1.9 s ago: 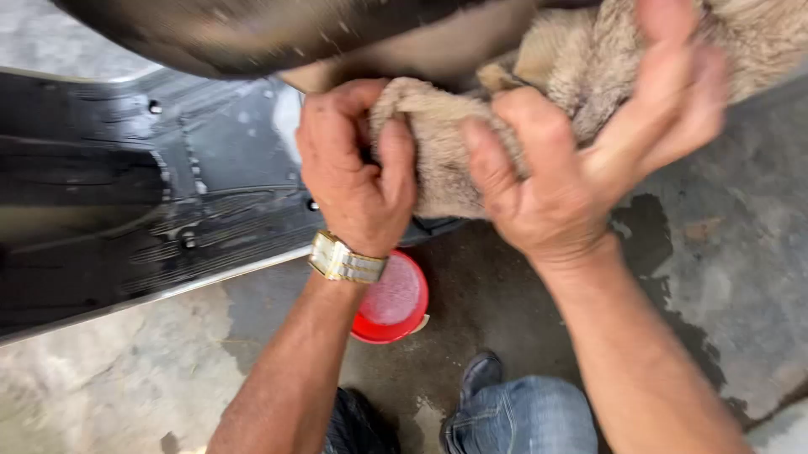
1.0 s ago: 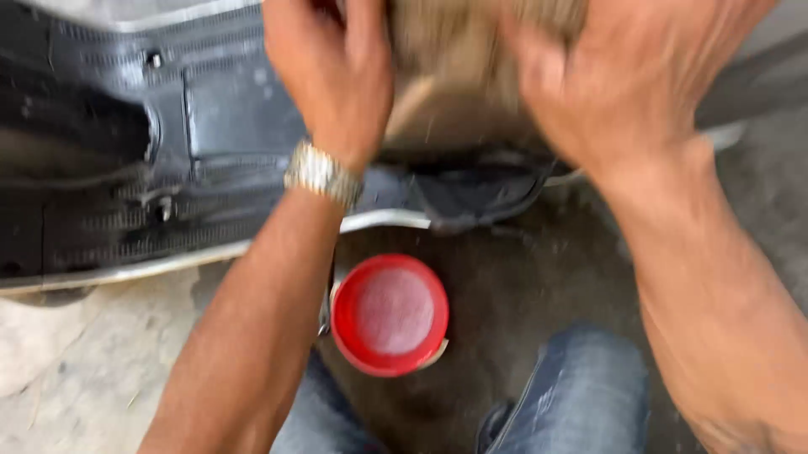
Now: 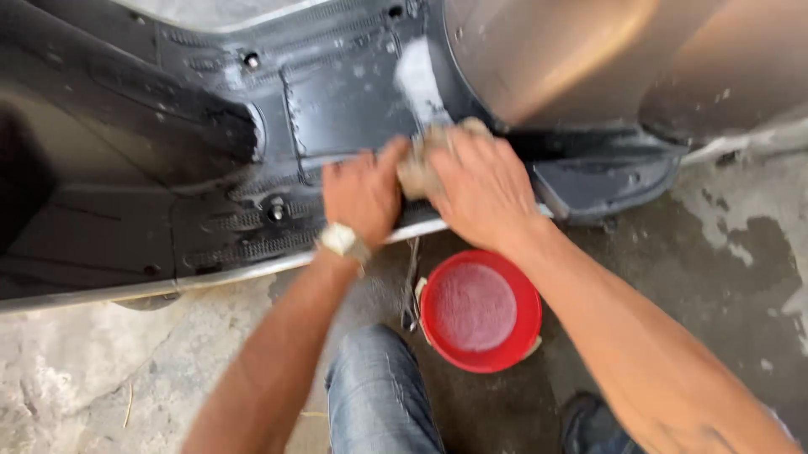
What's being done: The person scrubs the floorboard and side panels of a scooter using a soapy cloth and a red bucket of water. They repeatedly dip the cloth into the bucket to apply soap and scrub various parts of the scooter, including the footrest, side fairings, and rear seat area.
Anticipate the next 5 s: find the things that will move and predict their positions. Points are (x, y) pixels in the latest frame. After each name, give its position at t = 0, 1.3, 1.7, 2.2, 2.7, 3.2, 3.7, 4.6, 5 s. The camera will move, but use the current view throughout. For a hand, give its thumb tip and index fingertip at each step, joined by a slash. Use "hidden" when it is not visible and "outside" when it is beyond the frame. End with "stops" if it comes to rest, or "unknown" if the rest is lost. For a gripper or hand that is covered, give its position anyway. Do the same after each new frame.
beige cleaning cloth: (432, 158) (374, 172) (414, 256) (478, 321) (477, 321) (478, 301) (480, 303) (484, 297) (492, 300)
left hand: (391, 168)/(400, 148) (343, 206)/(336, 173) (418, 291)/(398, 253) (463, 319)/(466, 312) (460, 311)/(459, 309) (474, 301)/(451, 292) (464, 310)/(452, 292) (503, 297)/(483, 296) (480, 288)/(471, 303)
right hand: (421, 186)/(431, 161) (401, 200)/(398, 155) (439, 282)/(431, 256) (487, 341)/(483, 330) (486, 325)/(481, 314) (493, 302)/(495, 286) (488, 277)/(492, 295) (487, 282)/(488, 271) (493, 301)/(495, 295)

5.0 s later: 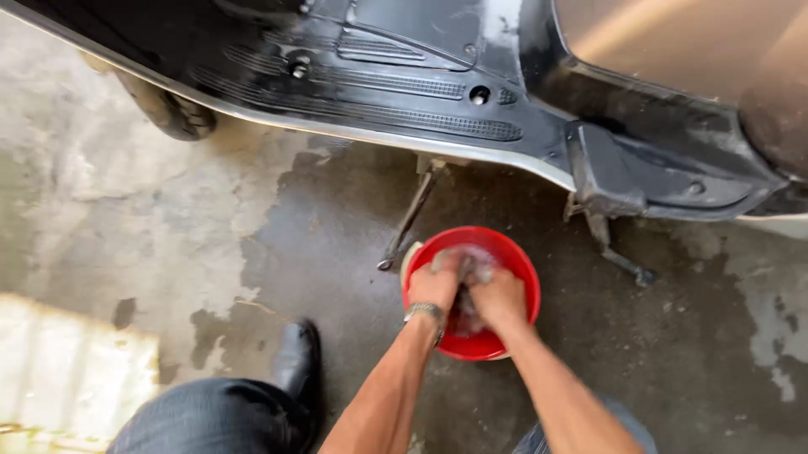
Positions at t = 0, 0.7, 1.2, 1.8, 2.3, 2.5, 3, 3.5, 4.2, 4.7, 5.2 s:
beige cleaning cloth: (468, 277) (366, 5) outside outside outside outside outside outside outside outside (406, 27)
left hand: (458, 253)/(447, 269) outside outside outside outside outside outside outside outside outside (448, 48)/(454, 22)
right hand: (470, 280)/(476, 279) (433, 15)/outside (436, 64)/outside (472, 88)/(481, 38) (457, 58)/(451, 2) (465, 51)/(460, 5) (461, 40)/outside (461, 44)/(456, 3) (461, 42)/(456, 3) (458, 49)/(464, 13) (495, 52)/outside

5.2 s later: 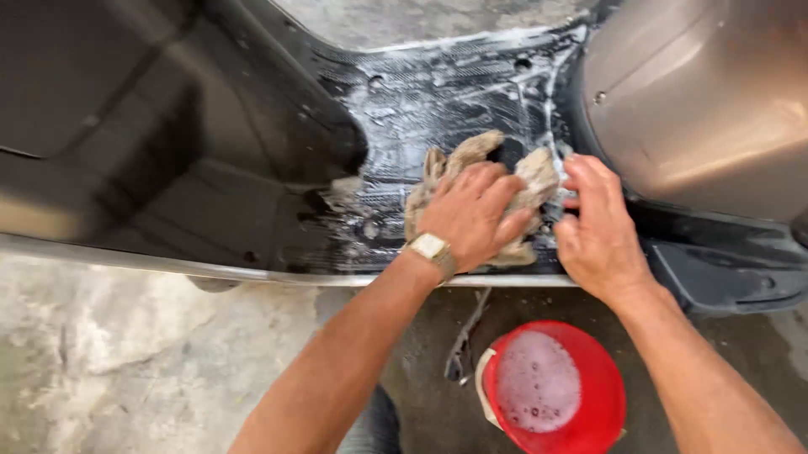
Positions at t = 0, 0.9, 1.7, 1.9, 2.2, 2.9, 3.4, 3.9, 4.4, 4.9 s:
beige cleaning cloth: (480, 195) (477, 179) (507, 175) (499, 214) (460, 210) (430, 218) (211, 234) outside outside outside
left hand: (530, 214)/(521, 186) (381, 237)/(356, 192) (402, 254)/(372, 205) (410, 264)/(379, 208) (401, 281)/(370, 224) (355, 298)/(338, 232) (14, 268)/outside unknown
right hand: (577, 215)/(567, 162) (391, 200)/(436, 152) (474, 188)/(493, 168) (457, 230)/(486, 209) (428, 231)/(446, 201) (379, 224)/(398, 201) (152, 215)/(179, 191) outside outside outside

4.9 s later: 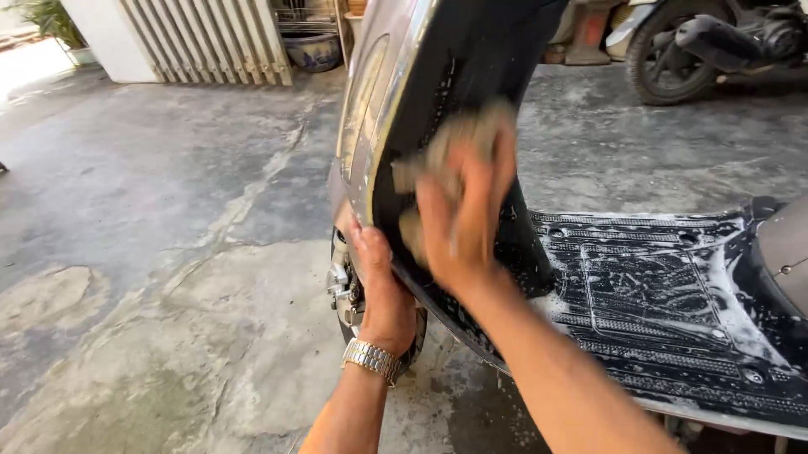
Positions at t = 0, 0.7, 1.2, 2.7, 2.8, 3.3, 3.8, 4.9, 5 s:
beige cleaning cloth: (454, 170) (480, 239) (511, 207) (633, 293) (663, 297) (663, 303) (795, 379) outside outside
left hand: (362, 218)/(346, 213) (395, 233)/(375, 228) (427, 212)/(388, 228) (454, 266)/(440, 258) (468, 273)/(433, 254) (613, 386)/(578, 402) (625, 342)/(617, 314) (629, 362)/(623, 314) (626, 357)/(610, 312)
right hand: (423, 174)/(450, 152) (454, 267)/(461, 243) (492, 204)/(509, 182) (600, 299)/(589, 276) (631, 281)/(608, 272) (628, 310)/(623, 300) (756, 393)/(752, 365) outside outside

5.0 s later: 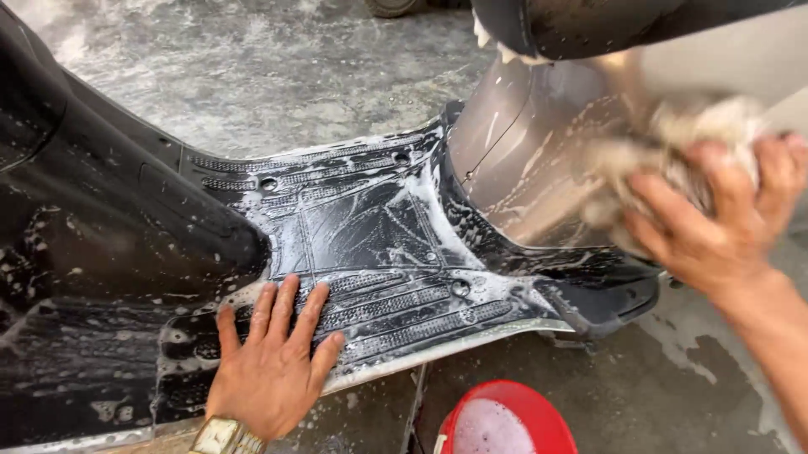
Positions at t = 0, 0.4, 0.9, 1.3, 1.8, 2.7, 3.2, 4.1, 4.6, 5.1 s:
beige cleaning cloth: (682, 164) (510, 155) (576, 127) (486, 28) outside outside outside outside outside (714, 270)
left hand: (342, 337)/(323, 282) (332, 329)/(318, 275) (335, 332)/(316, 278) (336, 331)/(316, 278) (345, 350)/(328, 294) (495, 310)/(457, 259) (757, 229)/outside (747, 249)/outside (732, 249)/outside (733, 240)/(799, 184)
right hand: (628, 200)/(646, 182) (488, 177)/(486, 162) (530, 136)/(526, 128) (474, 52)/(464, 34) (743, 189)/(768, 113) outside outside outside outside (719, 242)/(761, 264)

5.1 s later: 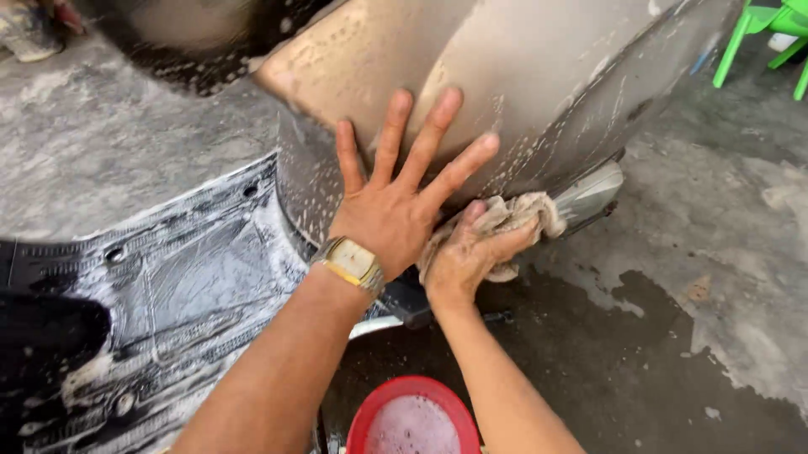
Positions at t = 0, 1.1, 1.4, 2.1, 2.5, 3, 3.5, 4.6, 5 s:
beige cleaning cloth: (492, 233) (326, 296) (260, 273) (118, 281) (211, 267) (237, 295) (255, 335) (227, 331) (184, 333)
left hand: (469, 207)/(491, 143) (280, 358)/(278, 315) (202, 379)/(180, 330) (180, 409)/(118, 359) (171, 412)/(130, 359) (162, 432)/(138, 376) (168, 425)/(131, 373) (175, 416)/(111, 377) (176, 416)/(118, 375)
right hand: (480, 208)/(536, 215) (307, 324)/(296, 294) (229, 266)/(234, 254) (34, 280)/(59, 286) (178, 268)/(205, 254) (198, 309)/(223, 287) (232, 336)/(221, 326) (211, 342)/(204, 322) (180, 352)/(173, 331)

